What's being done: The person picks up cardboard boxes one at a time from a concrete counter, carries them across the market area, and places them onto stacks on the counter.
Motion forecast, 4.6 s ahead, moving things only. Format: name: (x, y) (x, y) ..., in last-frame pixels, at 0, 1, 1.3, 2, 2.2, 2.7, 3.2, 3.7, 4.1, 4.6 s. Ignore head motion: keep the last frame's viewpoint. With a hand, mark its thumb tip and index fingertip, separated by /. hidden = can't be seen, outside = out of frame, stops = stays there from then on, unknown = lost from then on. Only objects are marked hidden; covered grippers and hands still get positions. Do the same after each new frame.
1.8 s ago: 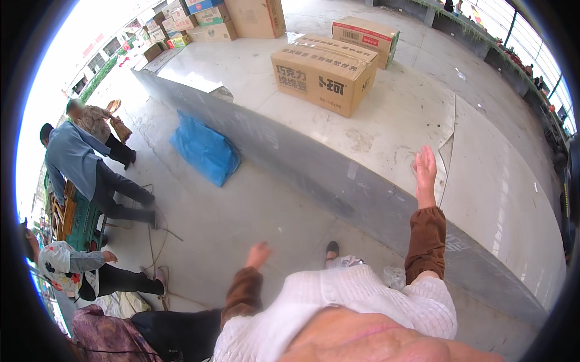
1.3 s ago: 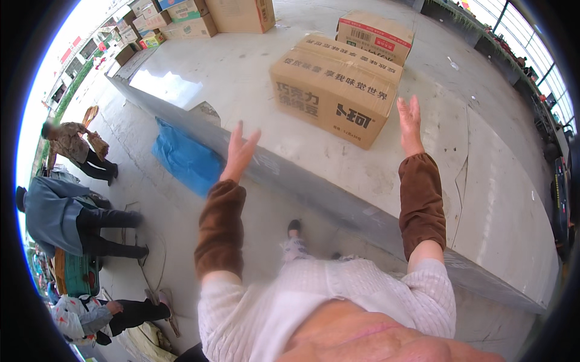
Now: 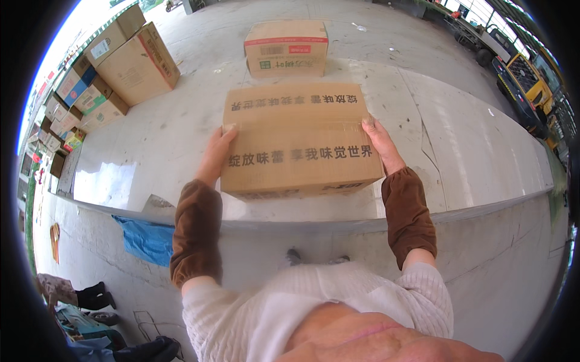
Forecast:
brown chocolate soft beans carton with black lettering: (297, 138) (351, 132) (365, 162) (400, 212) (406, 225) (422, 295) (428, 361) outside outside hidden
left hand: (233, 130)/(238, 130) (326, 83)/(334, 87) (363, 111)/(366, 115) (428, 180)/(430, 185) (438, 193)/(439, 198) (459, 268)/(459, 270) (466, 351)/(463, 352) outside unknown
right hand: (365, 121)/(356, 114) (385, 165)/(396, 170) (379, 199)/(394, 215) (387, 239)/(385, 262) (396, 252)/(391, 274) (404, 329)/(394, 344) outside outside unknown

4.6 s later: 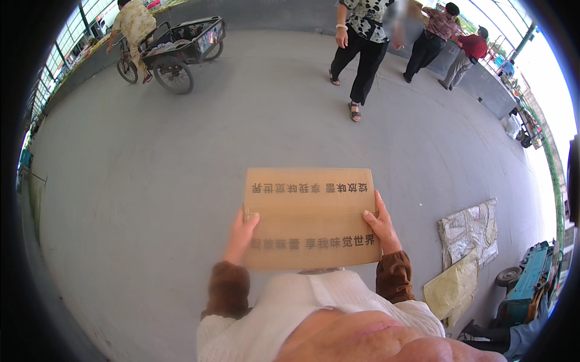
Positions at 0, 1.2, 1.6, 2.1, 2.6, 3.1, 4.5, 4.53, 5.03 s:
brown chocolate soft beans carton with black lettering: (311, 217) (315, 68) (305, 44) (301, 36) (317, 24) outside outside stops
left hand: (256, 215)/(252, 204) (293, 56)/(288, 57) (287, 36)/(282, 39) (284, 28)/(283, 29) (303, 14)/(300, 14) outside outside outside outside
right hand: (365, 212)/(375, 194) (338, 56)/(341, 54) (325, 32)/(327, 29) (318, 28)/(323, 27) (333, 16)/(335, 16) outside outside outside outside

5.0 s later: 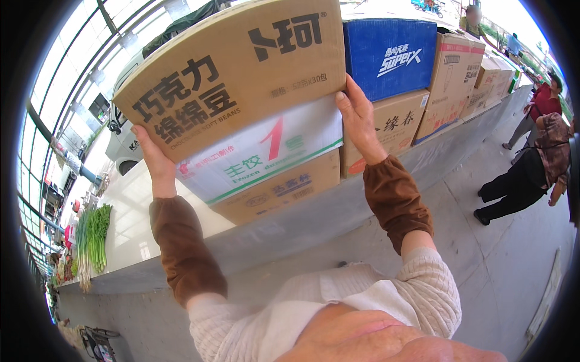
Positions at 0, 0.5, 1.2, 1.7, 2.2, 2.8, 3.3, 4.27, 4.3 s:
brown chocolate soft beans carton with black lettering: (234, 80) (251, 69) (240, 66) (233, 72) hidden hidden hidden hidden hidden
left hand: (132, 127)/(147, 110) (155, 119)/(168, 104) (175, 117)/(174, 113) (333, 254)/(320, 245) (379, 247)/(375, 246) (471, 293)/(470, 292) (462, 307)/(462, 306) outside outside
right hand: (340, 94)/(344, 74) (344, 89)/(347, 73) (371, 121)/(375, 111) (411, 336)/(413, 335) (380, 351)/(380, 352) (367, 350)/(366, 353) outside outside unknown

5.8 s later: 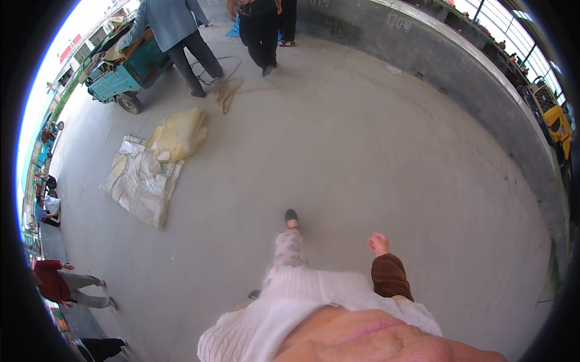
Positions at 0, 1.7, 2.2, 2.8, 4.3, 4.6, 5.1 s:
left hand: (253, 309)/(251, 308) (238, 85)/(236, 87) (254, 75)/(253, 77) (254, 54)/(252, 56) (272, 15)/(272, 16) (271, 14)/(271, 14) (278, 19)/(276, 21)
right hand: (371, 241)/(371, 238) (319, 81)/(319, 82) (314, 52)/(314, 53) (306, 40)/(306, 41) outside outside outside

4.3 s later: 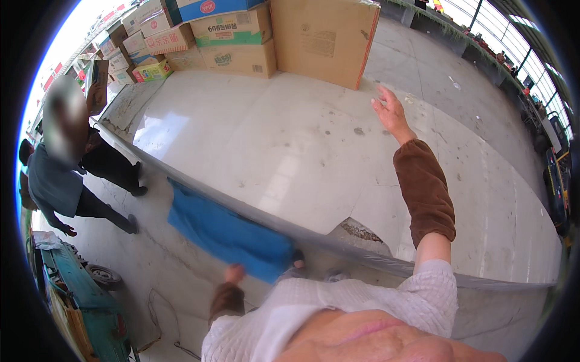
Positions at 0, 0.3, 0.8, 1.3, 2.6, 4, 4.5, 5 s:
large instant noodle carton with a red wavy band: (322, 40) (322, 40) (312, 40) (311, 40) (293, 112) (326, 126) (341, 142) (342, 150)
left hand: (237, 273)/(238, 274) (234, 274)/(235, 274) (266, 329)/(264, 331) (254, 307)/(254, 307) (227, 205)/(226, 201) (261, 98)/(265, 98) (275, 77)/(283, 81) (284, 69)/(294, 81)
right hand: (368, 99)/(373, 86) (367, 45)/(376, 32) (357, 11)/outside (369, 42)/(372, 24) (315, 177)/(316, 151) (406, 152)/(412, 153) (423, 147)/(427, 155) (425, 125)/(419, 126)

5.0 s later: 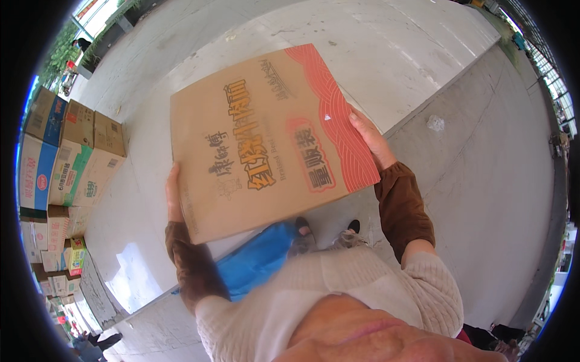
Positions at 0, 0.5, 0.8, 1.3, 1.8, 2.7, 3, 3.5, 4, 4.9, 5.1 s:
large instant noodle carton with a red wavy band: (270, 145) (263, 127) (266, 125) (260, 126) (256, 116) (463, 150) (494, 200) (530, 212) (536, 230) (549, 259) (546, 266)
left hand: (176, 164)/(192, 158) (164, 145)/(183, 145) (168, 126)/(184, 132) (156, 123)/(167, 129) (147, 129)/(159, 129) (340, 33)/(338, 46) (463, 89)/(453, 86) (524, 135)/(517, 135) (540, 172)/(533, 171) (555, 218)/(551, 216) (554, 231)/(550, 229)
right hand: (353, 113)/(339, 104) (358, 117)/(350, 100) (351, 90)/(351, 83) (359, 85)/(358, 82) (373, 77)/(369, 76) (518, 202)/(508, 180) (515, 257)/(513, 246) (533, 269)/(530, 265) (534, 280)/(530, 280) (546, 290)/(542, 291) (540, 298)/(536, 301)

